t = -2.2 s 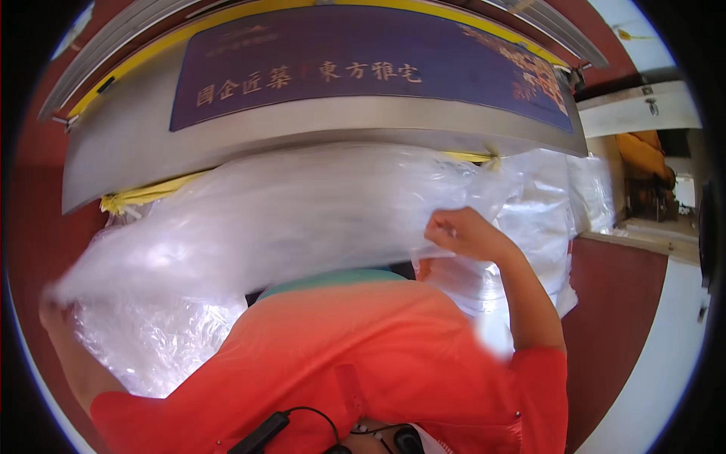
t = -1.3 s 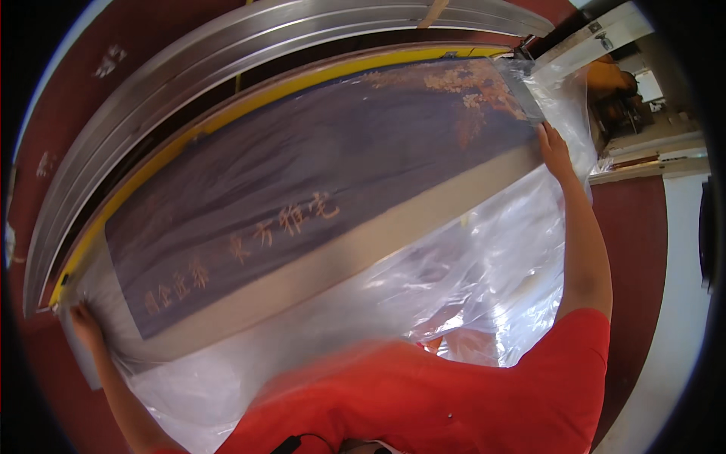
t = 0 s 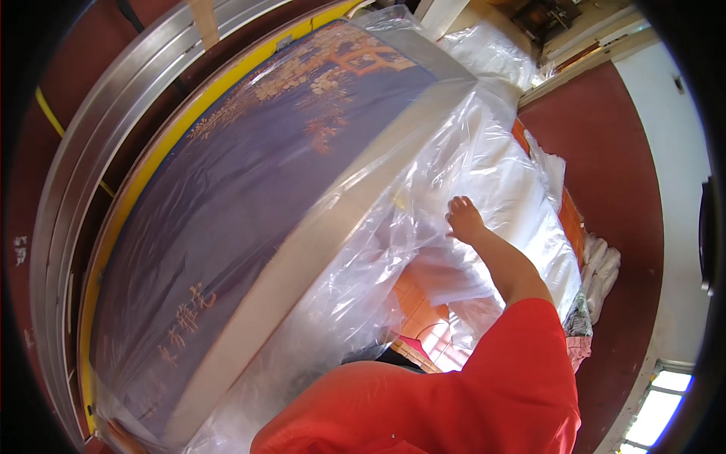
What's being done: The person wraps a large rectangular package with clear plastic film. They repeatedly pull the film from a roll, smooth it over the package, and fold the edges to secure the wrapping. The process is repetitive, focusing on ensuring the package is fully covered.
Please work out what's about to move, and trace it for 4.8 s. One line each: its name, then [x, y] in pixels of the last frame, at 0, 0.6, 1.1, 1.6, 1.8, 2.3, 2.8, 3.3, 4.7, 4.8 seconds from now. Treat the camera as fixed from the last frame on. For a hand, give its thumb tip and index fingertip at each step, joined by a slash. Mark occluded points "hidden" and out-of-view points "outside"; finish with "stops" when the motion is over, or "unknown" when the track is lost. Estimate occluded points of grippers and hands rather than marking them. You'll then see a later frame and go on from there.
clear plastic film sheet: [329, 238] [377, 343] [273, 360] [243, 371] [208, 396] [213, 400] [197, 389] [192, 391] [262, 312] [224, 365]
left hand: [115, 424]/[103, 415] [406, 445]/[421, 379] [74, 373]/[60, 352] [82, 392]/[79, 379] [118, 450]/[108, 442] [123, 403]/[103, 395] [101, 382]/[90, 375] [91, 385]/[97, 389] [129, 451]/[132, 452] [131, 451]/[133, 452]
right hand: [452, 231]/[453, 219] [402, 407]/[389, 400] [539, 176]/[527, 180] [379, 284]/[363, 244] [238, 220]/[216, 171] unknown

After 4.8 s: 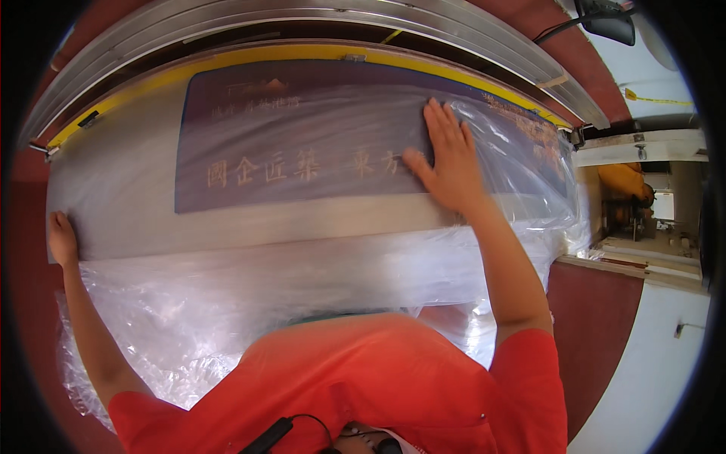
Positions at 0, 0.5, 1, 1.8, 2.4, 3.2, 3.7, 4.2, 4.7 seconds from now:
clear plastic film sheet: [323, 221] [299, 217] [317, 171] [315, 182] [337, 203] [302, 226] [315, 219] [295, 204] [298, 185]
left hand: [61, 211]/[59, 214] [28, 253]/[34, 239] [99, 93]/[86, 112] [92, 101]/[100, 100] [291, 60]/[278, 69] [79, 209]/[75, 223] [73, 225]/[71, 235] [45, 188]/[51, 178] [108, 86]/[106, 107]
right hand: [414, 150]/[435, 116] [445, 88]/[450, 89] [500, 79]/[504, 94] [503, 83]/[497, 88] [429, 99]/[430, 105] [432, 193]/[450, 151] [447, 116]/[461, 95] [482, 88]/[479, 97] [503, 82]/[500, 93]

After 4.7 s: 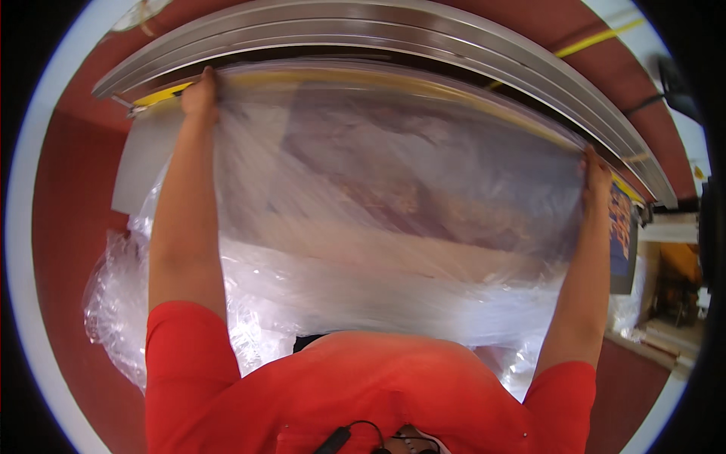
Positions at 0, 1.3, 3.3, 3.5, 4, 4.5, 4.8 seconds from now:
clear plastic film sheet: [386, 210] [370, 221] [382, 277] [336, 318] [479, 337] [426, 259] [354, 258]
left hand: [207, 67]/[202, 85] [146, 179]/[145, 191] unknown
right hand: [589, 145]/[585, 156] [401, 317]/[405, 289] [423, 271]/[418, 247] [375, 359]/[327, 381] unknown

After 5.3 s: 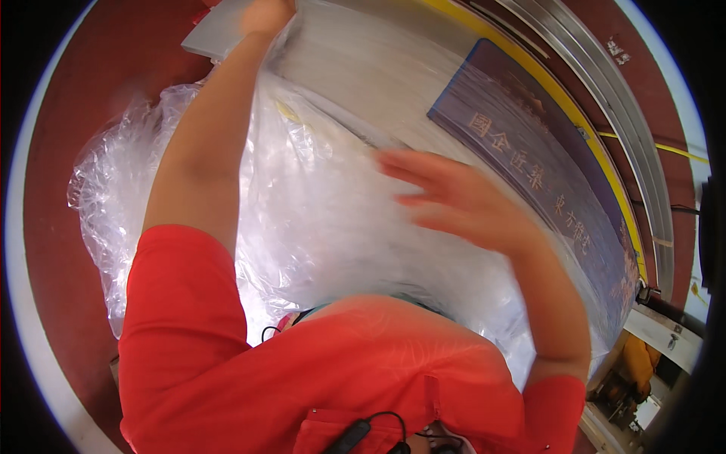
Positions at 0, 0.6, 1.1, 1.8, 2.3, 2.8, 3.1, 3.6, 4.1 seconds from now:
clear plastic film sheet: [374, 204] [476, 275] [501, 319] [496, 266] [509, 255] [502, 242] [509, 213] [501, 208] [503, 202]
left hand: outside/[286, 0] outside outside outside outside outside outside outside outside
right hand: [426, 195]/[403, 153] [590, 373]/[590, 375] [599, 432]/[604, 435] [611, 312]/[622, 311] [618, 272]/[620, 272] [629, 276]/[623, 279] [640, 250]/[634, 257] [640, 258]/[634, 258] [632, 234]/[627, 234]

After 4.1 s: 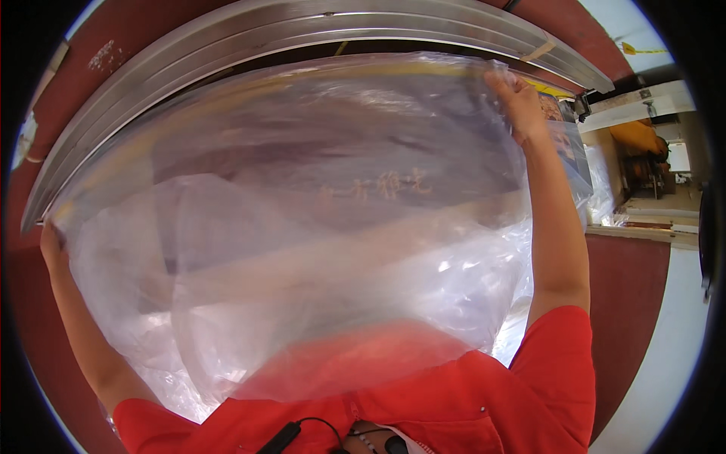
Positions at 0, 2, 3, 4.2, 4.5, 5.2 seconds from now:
clear plastic film sheet: [306, 227] [344, 255] [223, 328] [360, 257] [349, 256] [346, 254]
left hand: [49, 209]/[55, 204] [71, 259]/[69, 261] [79, 240]/[77, 242] [76, 238]/[72, 240] [75, 244]/[72, 249] [47, 271]/[50, 269]
right hand: [489, 79]/[488, 80] [518, 146]/[523, 119] [244, 409]/[245, 409] [572, 191]/[576, 171] [511, 136]/[521, 111] [529, 107]/[529, 109]

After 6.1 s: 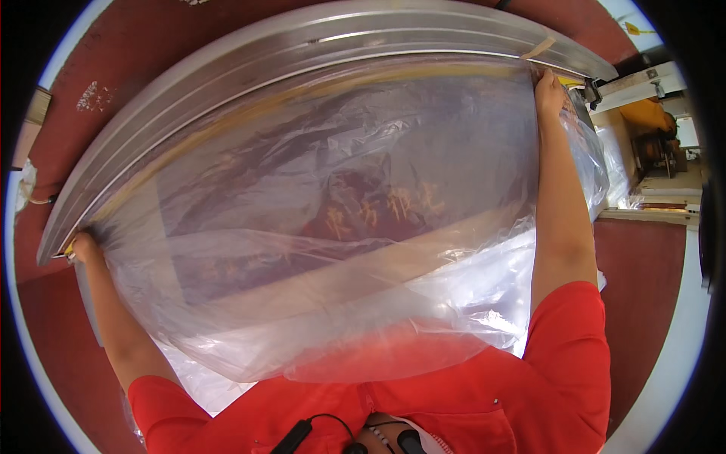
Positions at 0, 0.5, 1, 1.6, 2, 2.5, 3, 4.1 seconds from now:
clear plastic film sheet: [329, 227] [331, 233] [343, 260] [373, 273] [375, 275] [369, 279] [334, 286] [318, 343]
left hand: [74, 226]/[83, 237] [77, 222]/[83, 226] [111, 210]/[110, 203] [145, 255]/[145, 258] [89, 303]/[84, 305] [96, 261]/[93, 264] [99, 287]/[98, 289] [100, 258]/[98, 259]
right hand: [547, 68]/[543, 73] [529, 67]/[529, 74] [449, 108]/[450, 108] [421, 210]/[432, 196] [606, 183]/[600, 166] [567, 157]/[580, 136] [544, 131]/[548, 111] [656, 273]/[630, 225]

